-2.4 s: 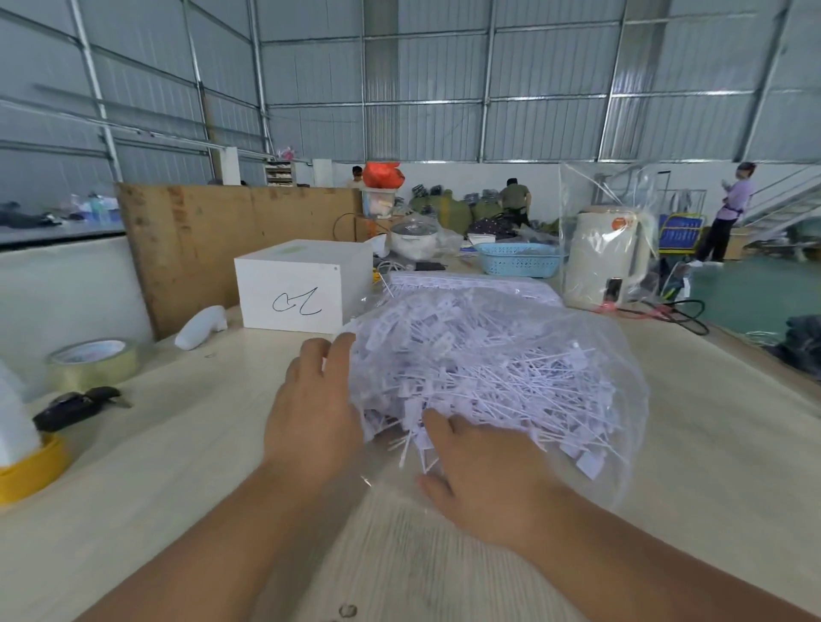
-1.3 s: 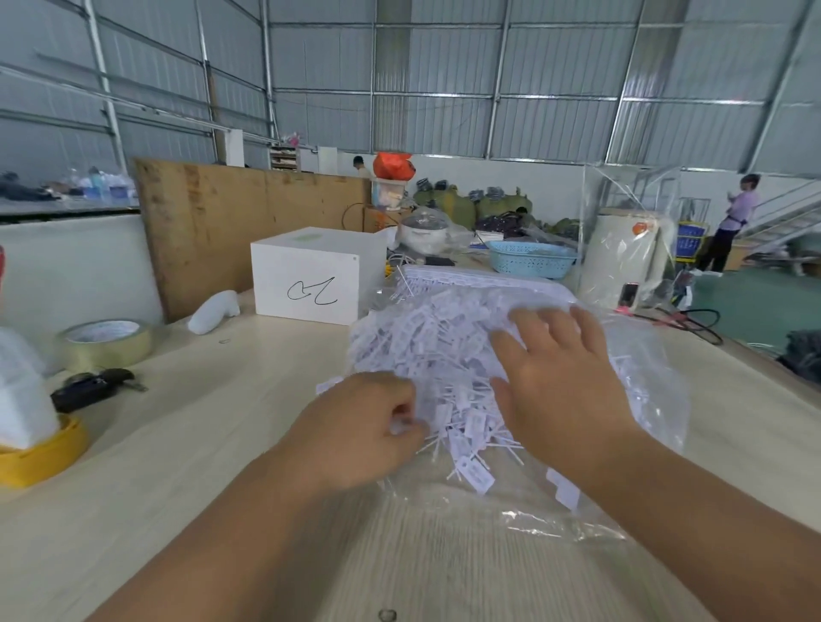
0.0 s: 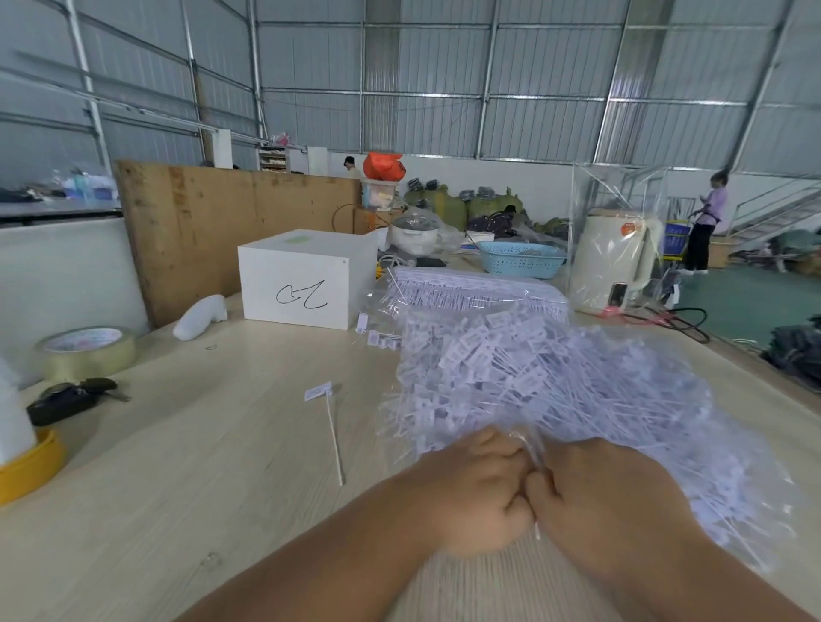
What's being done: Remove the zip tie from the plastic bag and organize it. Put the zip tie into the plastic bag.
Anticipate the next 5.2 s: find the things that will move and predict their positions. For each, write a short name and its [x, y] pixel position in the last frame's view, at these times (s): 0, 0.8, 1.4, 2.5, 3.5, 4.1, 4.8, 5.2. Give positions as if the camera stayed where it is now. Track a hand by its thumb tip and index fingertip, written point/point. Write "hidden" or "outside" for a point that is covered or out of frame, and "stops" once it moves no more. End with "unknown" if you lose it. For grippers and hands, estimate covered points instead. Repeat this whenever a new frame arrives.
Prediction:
clear plastic bag of white zip ties: [571, 410] [617, 419] [595, 417] [604, 408] stops
bunch of white tagged zip ties: [378, 337] [378, 337] [378, 337] [371, 340] [372, 350] [348, 368] [363, 389] [353, 380]
left hand: [531, 487]/[517, 478] [472, 409]/[471, 393] [425, 427]/[431, 431] [352, 337]/[355, 343] [372, 350]/[374, 338] [344, 379]/[341, 378] [338, 376]/[331, 386] [312, 365]/[305, 384]
right hand: [529, 452]/[550, 474] [491, 449]/[491, 382] [385, 370]/[407, 392] [388, 345]/[393, 342] [374, 360]/[383, 354] [352, 389]/[350, 388] [392, 401]/[373, 378] [409, 403]/[384, 334]

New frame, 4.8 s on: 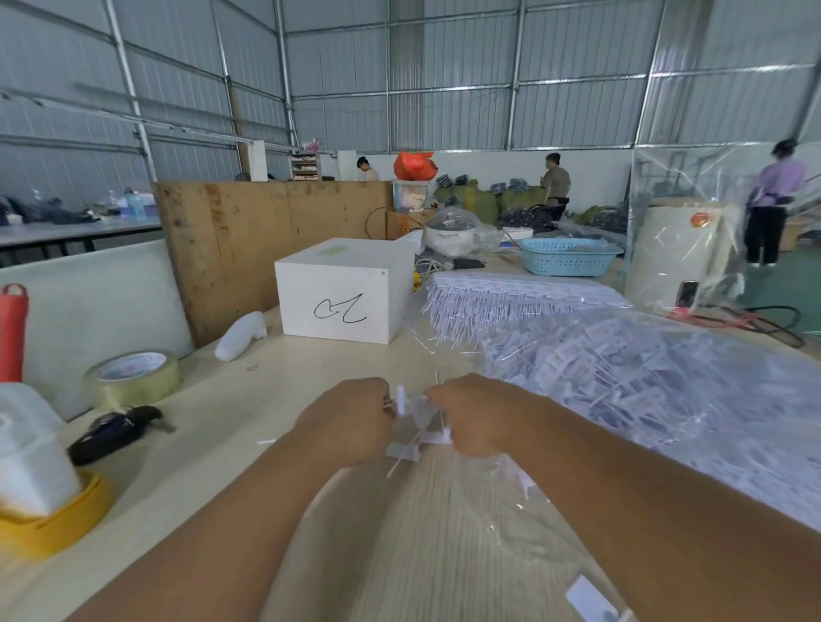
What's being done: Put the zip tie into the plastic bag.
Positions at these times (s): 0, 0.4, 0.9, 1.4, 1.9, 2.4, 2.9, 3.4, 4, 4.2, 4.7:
bunch of white tagged zip ties: [413, 418] [402, 409] [384, 410] [426, 335] [535, 361] [603, 418] [608, 410] [619, 391] [528, 463] [518, 454] [463, 347]
left hand: [387, 405]/[379, 417] [358, 394]/[352, 416] [358, 382]/[349, 408] [404, 354]/[398, 380] [521, 377]/[537, 393] [628, 490]/[582, 478] [557, 449]/[564, 469] [524, 428]/[529, 466] [545, 403]/[570, 446] [551, 418]/[546, 460] [462, 372]/[484, 394]
right hand: [447, 432]/[423, 404] [465, 434]/[433, 355] [423, 446]/[423, 442] [452, 361]/[454, 382] [511, 338]/[527, 382] [580, 379]/[609, 424] [589, 393]/[615, 441] [640, 387]/[657, 408] [553, 476]/[521, 380] [540, 483]/[530, 368] [592, 482]/[580, 482]

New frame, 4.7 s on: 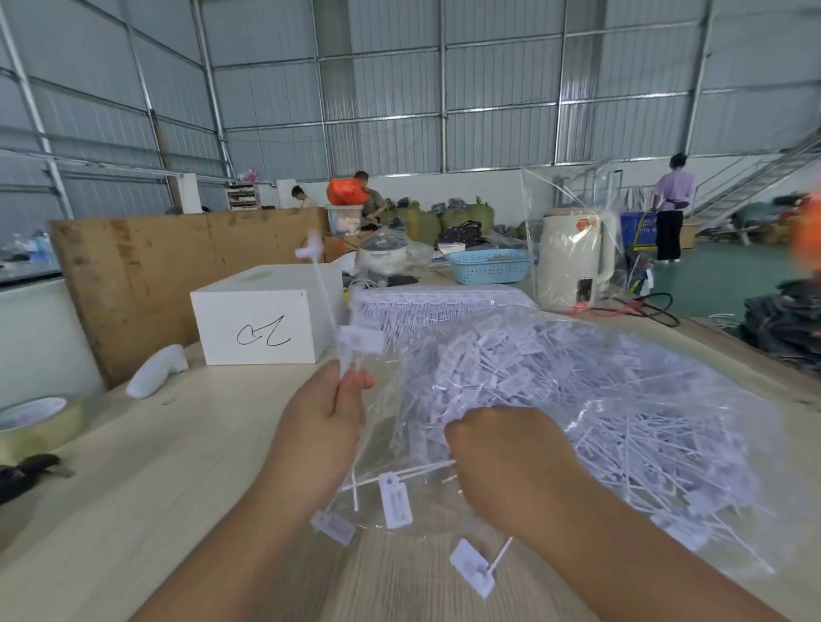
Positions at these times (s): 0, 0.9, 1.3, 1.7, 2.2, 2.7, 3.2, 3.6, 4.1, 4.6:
bunch of white tagged zip ties: [349, 349] [387, 349] [467, 393] [480, 348] [454, 400] [454, 407] [436, 392] [525, 342] [650, 304] [553, 413]
left hand: [351, 373]/[372, 389] [396, 385]/[404, 416] [468, 453]/[491, 425] [424, 412]/[432, 406] [331, 505]/[323, 470] [367, 411]/[369, 417] [418, 409]/[428, 416] [466, 434]/[464, 460] [535, 509]/[525, 504] [564, 443]/[544, 427]
right hand: [471, 455]/[462, 457] [456, 392]/[493, 307] [441, 379]/[421, 415] [448, 353]/[417, 388] [420, 401]/[416, 424] [412, 420]/[408, 452] [399, 444]/[417, 437] [473, 353]/[450, 375] [571, 329]/[559, 388] [552, 446]/[615, 489]

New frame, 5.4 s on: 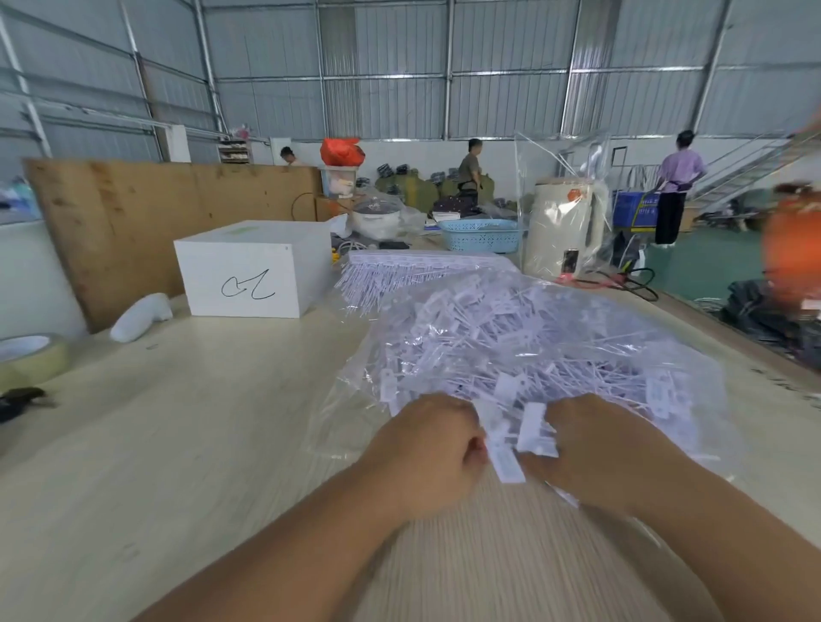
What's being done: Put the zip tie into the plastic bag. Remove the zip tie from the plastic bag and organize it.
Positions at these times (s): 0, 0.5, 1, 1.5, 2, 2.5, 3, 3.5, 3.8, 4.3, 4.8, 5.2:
clear plastic bag of white zip ties: [532, 365] [508, 348] [465, 333] [492, 338] [491, 349] [499, 361] [486, 373] [486, 358] [507, 362] [519, 361] [555, 372] [600, 391]
bunch of white tagged zip ties: [511, 430] [472, 388] hidden hidden hidden hidden hidden hidden hidden hidden hidden hidden
left hand: [483, 442]/[481, 444] [492, 470]/[490, 475] [501, 421]/[486, 414] [404, 360]/[413, 355] [430, 418]/[382, 395] [479, 460]/[450, 366] [428, 462]/[388, 430] [389, 411]/[385, 379] [402, 393]/[391, 383] [432, 390]/[432, 393] [448, 399]/[442, 404] [422, 414]/[430, 417]
right hand: [522, 444]/[549, 460] [503, 413]/[491, 391] [451, 421]/[448, 399] [445, 420]/[439, 393] [444, 441]/[437, 357] [459, 434]/[471, 423] [579, 379]/[587, 287] [509, 386]/[502, 387] [446, 397]/[496, 411] [473, 418]/[510, 434] [452, 420]/[458, 416] [422, 404]/[430, 382]

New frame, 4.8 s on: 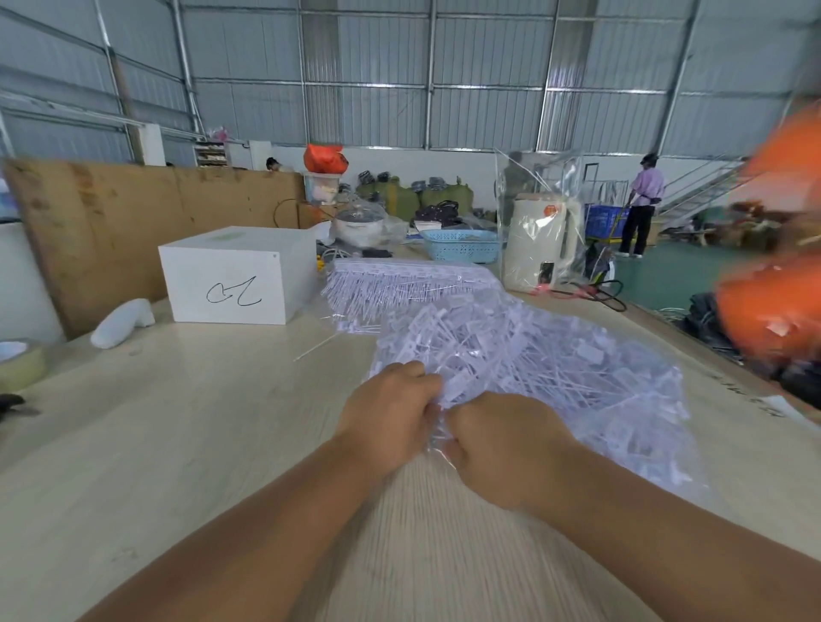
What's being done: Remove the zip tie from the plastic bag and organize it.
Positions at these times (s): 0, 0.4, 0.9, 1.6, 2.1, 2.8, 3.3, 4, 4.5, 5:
clear plastic bag of white zip ties: [532, 378] [546, 390] [524, 369] [584, 407] stops
small bunch of white tagged zip ties: hidden [355, 328] [355, 328] [355, 328] [355, 327] [347, 333] [333, 329] [374, 345] [434, 356] [425, 354]
left hand: [434, 404]/[429, 408] [411, 418]/[418, 421] [319, 374]/[308, 367] [338, 353]/[332, 354] [351, 337]/[347, 319] [339, 333]/[336, 331] [319, 337]/[309, 341] [366, 326]/[377, 336] [429, 390]/[438, 395] [400, 392]/[401, 423]
right hand: [439, 423]/[445, 419] [412, 408]/[419, 387] [397, 399]/[404, 386] [358, 350]/[361, 348] [358, 337]/[371, 328] [361, 338]/[365, 328] [355, 345]/[349, 333] [375, 328]/[380, 337] [425, 356]/[426, 366] [417, 364]/[417, 375]

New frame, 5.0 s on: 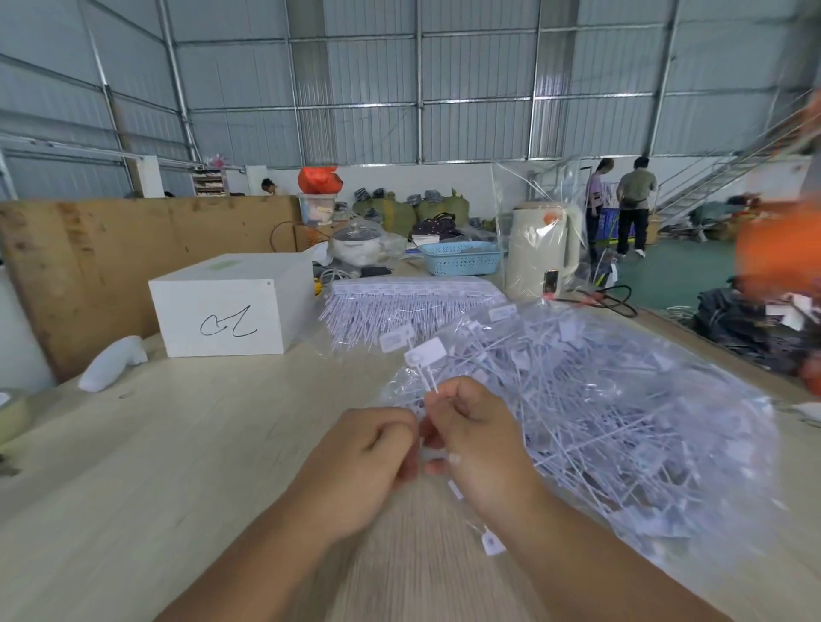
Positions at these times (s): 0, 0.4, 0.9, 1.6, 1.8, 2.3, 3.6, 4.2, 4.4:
clear plastic bag of white zip ties: [603, 423] [603, 423] [604, 423] [598, 414] [592, 419] [581, 415] [592, 418] [478, 415] [445, 416]
small bunch of white tagged zip ties: [434, 389] [438, 411] [475, 379] [425, 404] [400, 446] [421, 425] hidden hidden hidden
left hand: [408, 435]/[411, 469] [440, 462]/[433, 438] [431, 440]/[421, 386] [390, 400]/[387, 386] [377, 421]/[379, 415] [367, 384]/[358, 396] [429, 408]/[440, 377] [360, 539]/[334, 501] [329, 533]/[310, 504]
right hand: [426, 398]/[426, 411] [434, 399]/[431, 415] [455, 391]/[442, 389] [464, 434]/[422, 422] [442, 469]/[416, 471] [449, 449]/[432, 429] [493, 498]/[480, 435] [431, 445]/[420, 470] [407, 488]/[403, 493]

